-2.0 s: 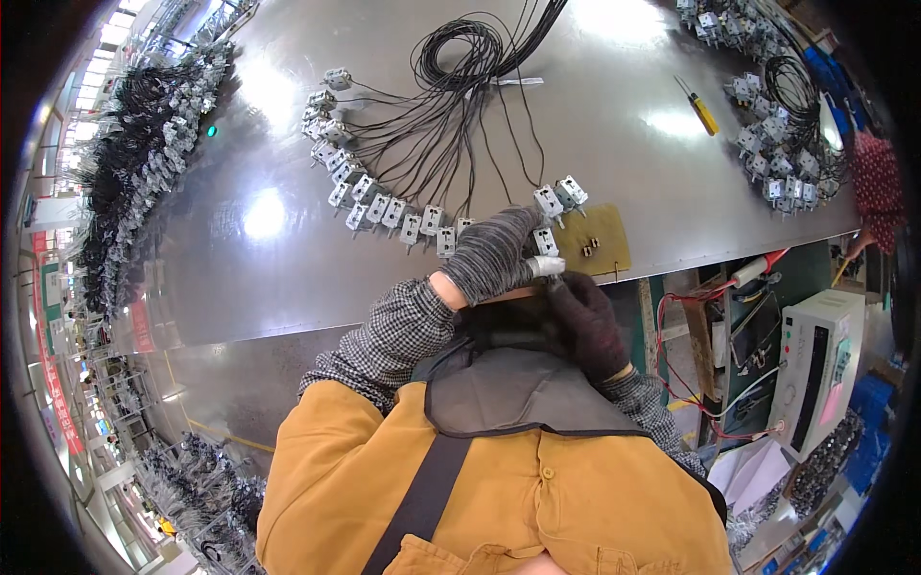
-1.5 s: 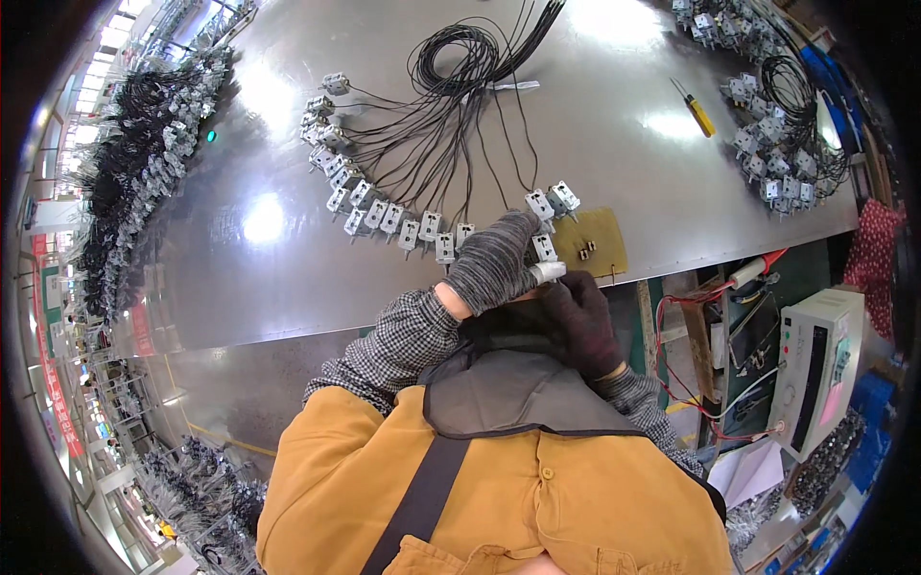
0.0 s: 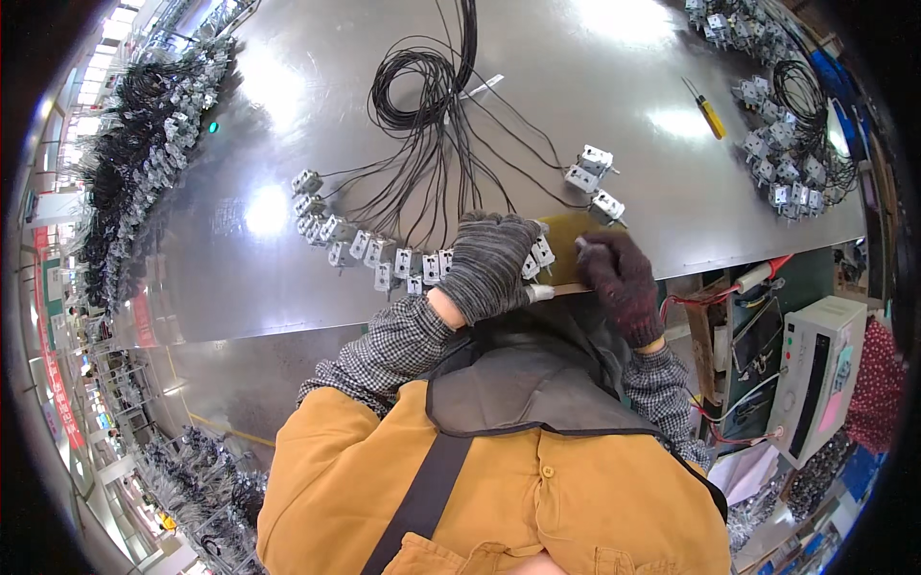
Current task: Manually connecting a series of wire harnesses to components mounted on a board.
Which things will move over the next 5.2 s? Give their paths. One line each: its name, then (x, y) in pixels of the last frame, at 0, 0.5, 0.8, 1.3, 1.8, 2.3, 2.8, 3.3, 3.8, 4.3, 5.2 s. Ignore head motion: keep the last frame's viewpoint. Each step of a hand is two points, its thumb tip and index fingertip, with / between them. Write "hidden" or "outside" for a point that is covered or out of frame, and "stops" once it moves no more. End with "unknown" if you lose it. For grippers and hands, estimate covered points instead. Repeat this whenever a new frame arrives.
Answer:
left hand: (548, 288)/(538, 230) (551, 260)/(539, 232) (559, 260)/(540, 234) (554, 268)/(537, 232) (560, 266)/(540, 231) (548, 272)/(531, 218) (544, 265)/(538, 228) (547, 266)/(537, 230) (551, 268)/(538, 231) (553, 272)/(538, 230) (536, 274)/(530, 227)
right hand: (596, 249)/(591, 239) (567, 283)/(573, 263) (564, 291)/(572, 271) (558, 294)/(564, 281) (559, 294)/(563, 280) (594, 269)/(568, 273) (580, 268)/(578, 256) (548, 302)/(553, 277) (559, 292)/(561, 272) (552, 294)/(569, 265) (610, 245)/(594, 231)

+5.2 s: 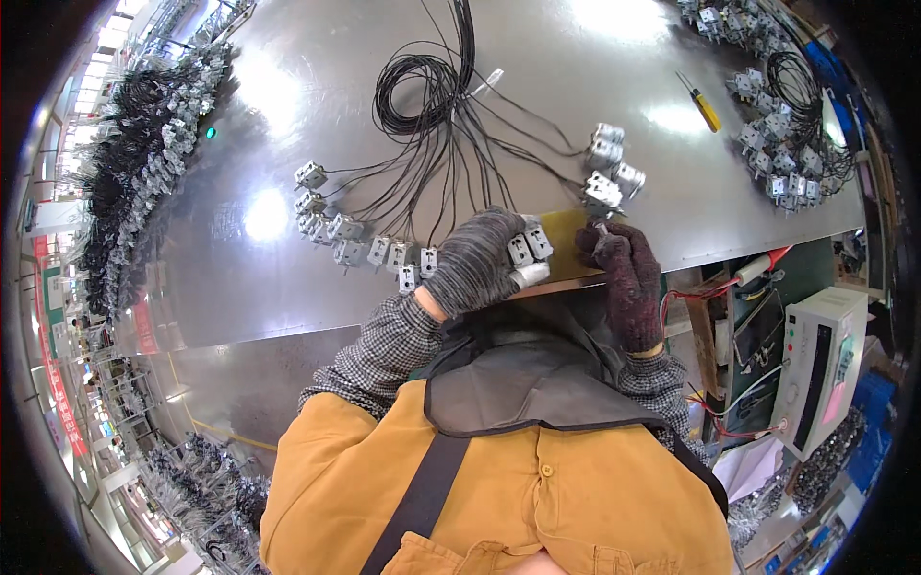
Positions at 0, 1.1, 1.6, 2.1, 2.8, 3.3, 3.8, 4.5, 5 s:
left hand: (537, 271)/(529, 223) (552, 262)/(538, 230) (555, 267)/(534, 231) (561, 265)/(535, 229) (541, 267)/(530, 227) (543, 254)/(531, 224) (549, 263)/(537, 226) (558, 265)/(534, 231) (544, 275)/(529, 220)
right hand: (610, 240)/(593, 226) (556, 304)/(555, 286) (562, 294)/(559, 283) (563, 288)/(568, 271) (593, 247)/(574, 243) (557, 282)/(562, 265) (565, 286)/(548, 284) (562, 289)/(559, 283) (589, 274)/(563, 278)

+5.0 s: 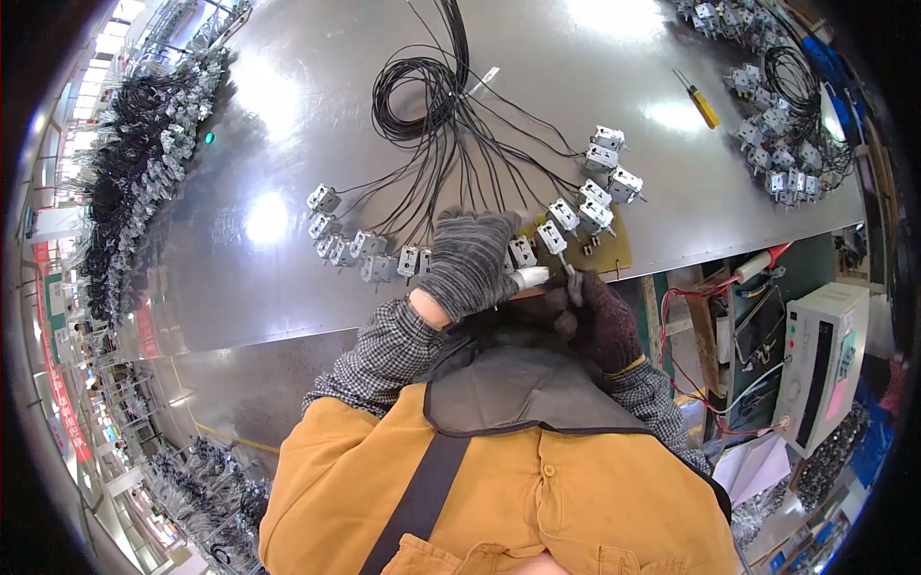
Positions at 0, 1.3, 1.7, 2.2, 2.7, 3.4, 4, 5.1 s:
left hand: (542, 275)/(526, 220) (552, 269)/(533, 230) (557, 268)/(530, 231) (553, 257)/(533, 211) (537, 266)/(530, 219) (546, 250)/(527, 223) (554, 267)/(533, 234) (551, 250)/(532, 209)
right hand: (587, 273)/(561, 278) (556, 287)/(554, 276) (559, 284)/(568, 269) (580, 272)/(565, 284) (605, 239)/(577, 249) (557, 281)/(564, 258) (566, 279)/(544, 284) (581, 270)/(561, 272)

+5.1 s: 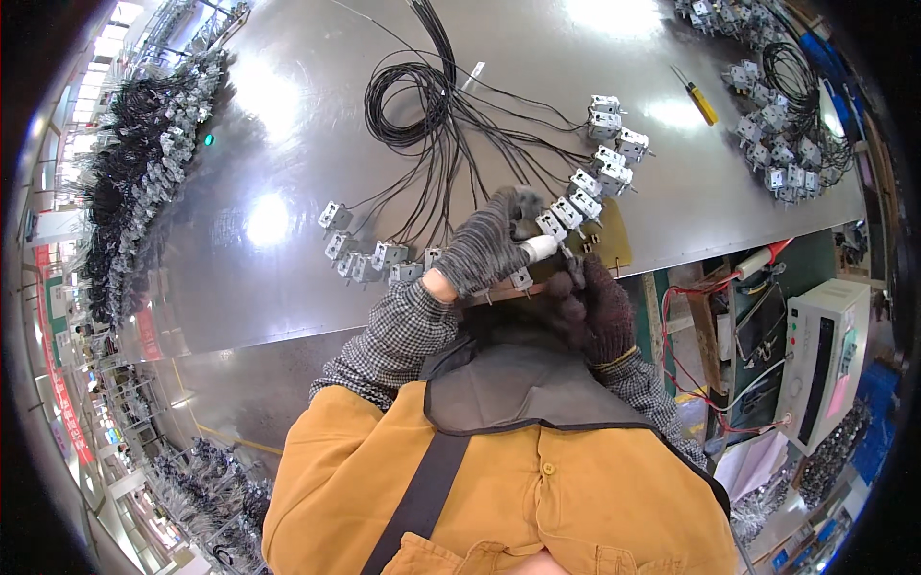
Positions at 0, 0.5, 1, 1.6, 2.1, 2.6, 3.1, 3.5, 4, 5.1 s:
left hand: (553, 248)/(533, 207) (539, 273)/(524, 233) (555, 259)/(534, 233) (556, 266)/(534, 231) (560, 270)/(530, 235) (559, 266)/(533, 228) (541, 267)/(526, 217) (541, 256)/(537, 218) (551, 249)/(542, 215) (553, 257)/(544, 220)
right hand: (582, 269)/(563, 271) (594, 232)/(565, 230) (565, 283)/(570, 265) (559, 298)/(563, 276) (551, 293)/(561, 273) (554, 292)/(556, 278) (596, 273)/(568, 279) (594, 251)/(583, 240) (557, 281)/(565, 259) (549, 296)/(555, 277)

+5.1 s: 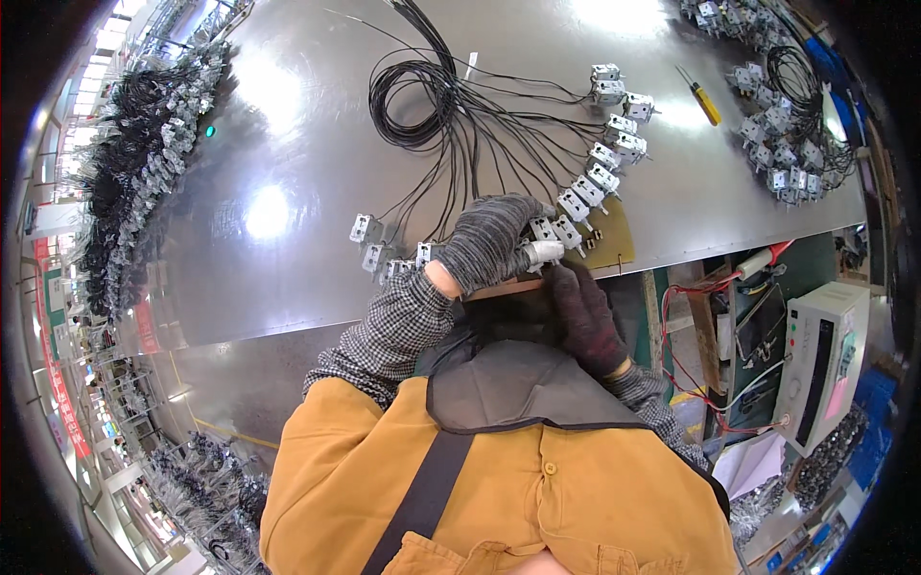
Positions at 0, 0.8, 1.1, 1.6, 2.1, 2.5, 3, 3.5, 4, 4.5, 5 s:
left hand: (556, 252)/(547, 215) (561, 258)/(547, 214) (566, 246)/(547, 208) (544, 272)/(525, 228) (550, 253)/(535, 219) (553, 263)/(532, 224) (562, 264)/(534, 224) (566, 259)/(535, 217) (535, 253)/(525, 213) (534, 238)/(533, 219) (550, 251)/(539, 219)
right hand: (551, 291)/(557, 273) (562, 277)/(558, 275) (564, 288)/(565, 269) (591, 252)/(574, 247) (576, 274)/(578, 257) (550, 292)/(555, 269) (558, 291)/(558, 284) (562, 284)/(572, 266) (588, 266)/(559, 268) (584, 271)/(583, 259) (556, 283)/(565, 264)

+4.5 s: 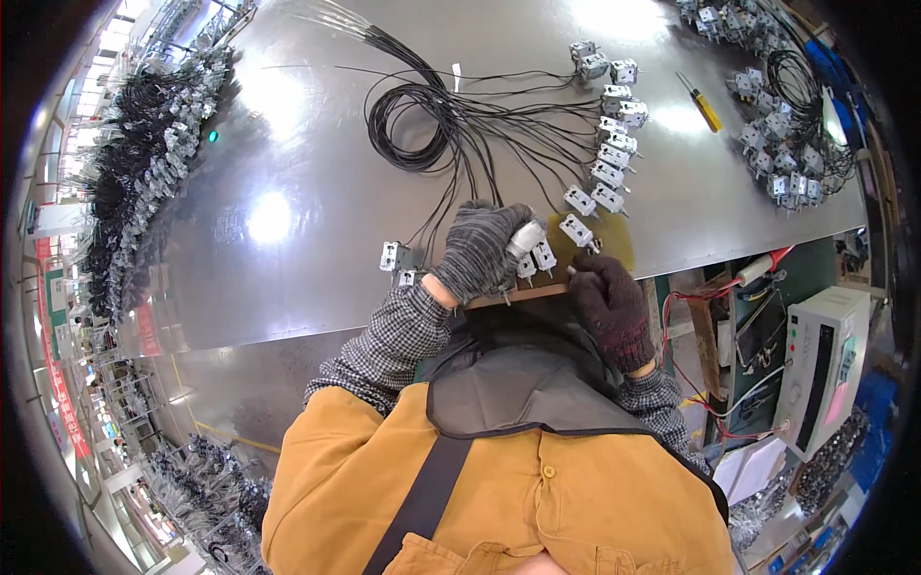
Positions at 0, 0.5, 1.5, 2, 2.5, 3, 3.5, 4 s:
left hand: (534, 246)/(533, 227) (550, 259)/(539, 227) (560, 266)/(542, 226) (561, 254)/(543, 220) (544, 266)/(529, 226) (560, 264)/(540, 229) stops
right hand: (584, 279)/(583, 267) (555, 291)/(564, 272) (564, 284)/(567, 278) (564, 299)/(565, 274) (607, 250)/(575, 249) (572, 287)/(576, 268) (557, 294)/(564, 277) (558, 301)/(560, 287)

